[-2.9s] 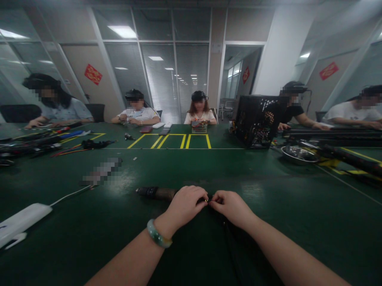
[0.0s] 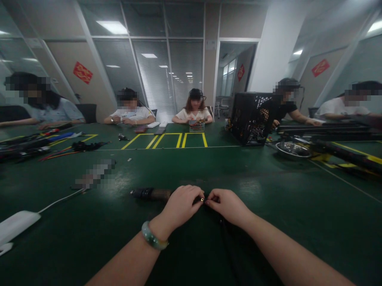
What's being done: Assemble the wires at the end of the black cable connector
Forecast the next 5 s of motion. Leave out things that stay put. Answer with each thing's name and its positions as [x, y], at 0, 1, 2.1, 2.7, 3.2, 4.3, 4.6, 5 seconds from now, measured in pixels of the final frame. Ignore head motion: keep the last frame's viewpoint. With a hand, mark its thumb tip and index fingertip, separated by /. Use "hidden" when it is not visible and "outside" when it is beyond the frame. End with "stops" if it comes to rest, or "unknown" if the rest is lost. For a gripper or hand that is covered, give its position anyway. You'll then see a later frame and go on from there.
black cable with connector: [218, 218] [219, 217] [219, 217] [221, 223] [230, 252] outside outside [232, 269]
dark electric screwdriver: [164, 195] [164, 195] [164, 195] [164, 195] [164, 195] [164, 195] [164, 195] [158, 208]
left hand: [202, 202]/[203, 199] [202, 202]/[204, 200] [199, 206]/[205, 199] [204, 207]/[205, 203] [207, 235]/[207, 228] [213, 281]/[215, 268] [212, 273]/[213, 263] [208, 242]/[208, 235]
right hand: [208, 202]/[208, 205] [209, 202]/[209, 203] [208, 202]/[209, 203] [209, 206]/[210, 207] [213, 230]/[215, 230] [222, 264]/[225, 262] [222, 262]/[224, 261] [214, 235]/[214, 234]

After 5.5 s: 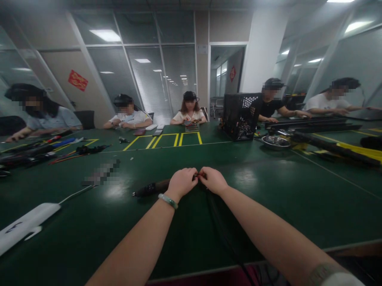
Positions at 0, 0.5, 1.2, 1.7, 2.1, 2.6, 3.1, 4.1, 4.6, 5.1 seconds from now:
dark electric screwdriver: [165, 186] [164, 188] [166, 176] stops

